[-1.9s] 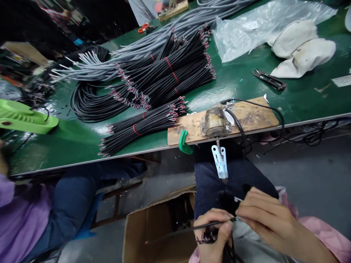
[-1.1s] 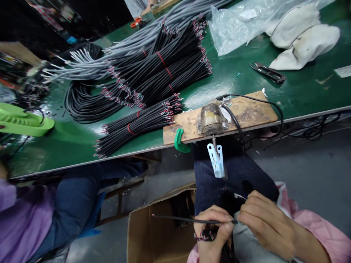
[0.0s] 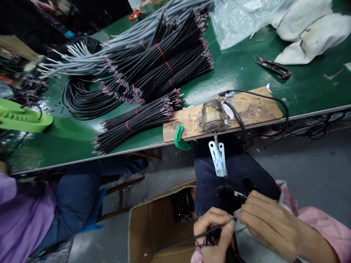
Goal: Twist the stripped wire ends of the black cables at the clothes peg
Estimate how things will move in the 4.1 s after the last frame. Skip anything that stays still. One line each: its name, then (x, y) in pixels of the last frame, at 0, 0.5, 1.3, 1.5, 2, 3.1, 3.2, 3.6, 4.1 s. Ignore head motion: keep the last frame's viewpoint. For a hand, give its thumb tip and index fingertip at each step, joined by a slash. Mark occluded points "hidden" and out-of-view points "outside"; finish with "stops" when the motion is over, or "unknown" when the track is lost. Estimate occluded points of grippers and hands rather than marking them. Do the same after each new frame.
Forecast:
bundle of short black cables: (219, 235) (221, 235) (220, 235) (220, 233) (221, 234) (220, 229) stops
left hand: (231, 221)/(229, 225) (235, 227)/(232, 227) (234, 224)/(231, 227) (233, 222)/(231, 227) (235, 221)/(233, 226) (233, 218)/(230, 221) (233, 218)/(230, 220) (234, 216)/(232, 218) (230, 212)/(230, 215)
right hand: (253, 225)/(238, 221) (245, 216)/(248, 229) (245, 220)/(239, 222) (243, 215)/(241, 223) (244, 213)/(245, 223) (251, 224)/(234, 219) (252, 220)/(235, 216) (244, 216)/(238, 215) (239, 214)/(238, 219)

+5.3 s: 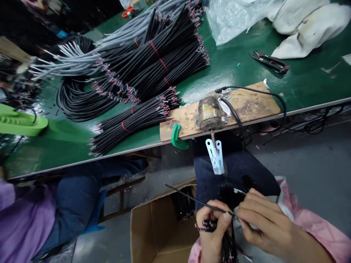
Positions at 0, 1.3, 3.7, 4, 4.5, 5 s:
bundle of short black cables: (222, 225) (221, 225) (205, 200) (207, 198) (207, 198) (211, 210)
right hand: (243, 218)/(234, 221) (232, 214)/(234, 220) (225, 183)/(215, 184) (226, 184)/(220, 188) (228, 180)/(224, 189) (227, 198)/(224, 203)

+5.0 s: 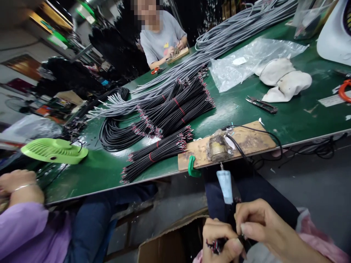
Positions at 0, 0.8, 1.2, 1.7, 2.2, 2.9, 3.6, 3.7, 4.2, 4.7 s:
bundle of short black cables: (225, 243) (229, 250) (229, 250) (225, 247) (225, 246) (227, 246) (225, 249) (226, 249) stops
left hand: (239, 246)/(246, 262) (244, 244)/(248, 249) (247, 253)/(248, 253) (246, 248)/(248, 251) (242, 239)/(245, 242) (241, 233)/(245, 243) (242, 235)/(243, 240) (242, 234)/(244, 240) (241, 237)/(245, 239) (242, 237)/(246, 252)
right hand: (239, 228)/(238, 235) (251, 241)/(249, 249) (263, 242)/(251, 253) (272, 257)/(243, 250) (250, 236)/(249, 243) (253, 233)/(248, 242) (250, 234)/(247, 240) (250, 233)/(248, 241) (250, 234)/(250, 242) (257, 233)/(245, 239)

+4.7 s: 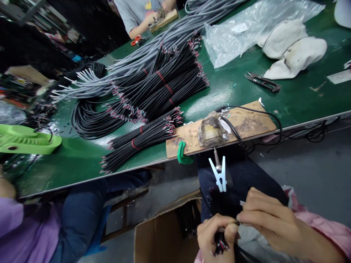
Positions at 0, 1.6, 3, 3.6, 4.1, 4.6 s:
left hand: (235, 222)/(238, 233) (235, 223)/(239, 230) (233, 223)/(237, 239) (241, 229)/(243, 234) stops
right hand: (251, 218)/(239, 223) (251, 224)/(240, 227) (252, 227)/(239, 226) (251, 220)/(239, 226) (257, 224)/(238, 227) (254, 232)/(241, 227)

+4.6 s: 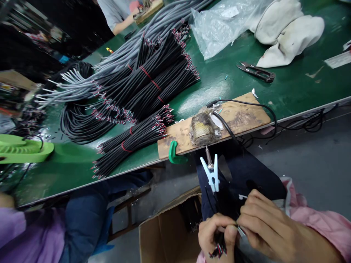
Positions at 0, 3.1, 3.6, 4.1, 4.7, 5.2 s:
bundle of short black cables: (220, 234) (139, 119) stops
black thread snips: (257, 72) (257, 72) (257, 65) (249, 128) (239, 209) (244, 208)
single short black cable: hidden hidden hidden (204, 231) (215, 228) (218, 223)
right hand: (249, 228)/(237, 224) (283, 155)/(273, 151) (266, 60)/(264, 62) unknown

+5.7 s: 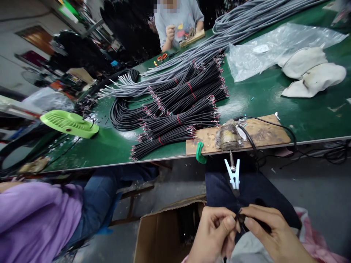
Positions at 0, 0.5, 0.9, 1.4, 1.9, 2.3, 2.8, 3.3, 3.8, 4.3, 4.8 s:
black thread snips: (256, 224) (259, 217) (253, 210) (253, 217) (258, 226) (258, 226) (258, 212) (265, 251) (260, 242) (263, 204) (263, 221)
single short black cable: (229, 226) (229, 228) (232, 232) (229, 229) (231, 232) (231, 231) (234, 233) (233, 235) (236, 236) (226, 224) (232, 234)
left hand: (236, 218)/(238, 237) (232, 218)/(238, 222) (237, 231)/(236, 225) (237, 222)/(242, 219) (237, 225)/(243, 223) (238, 225)/(242, 225) (239, 234)/(240, 227) (237, 230)/(237, 223) (237, 232)/(246, 248) (230, 218)/(236, 220) (237, 227)/(243, 227)
right hand: (244, 218)/(234, 217) (244, 218)/(239, 211) (239, 209)/(240, 218) (248, 217)/(239, 212) (247, 224)/(239, 217) (247, 223)/(238, 218) (242, 211)/(245, 221) (259, 227)/(238, 222) (259, 229)/(253, 233) (251, 200)/(243, 196) (245, 217)/(239, 217)

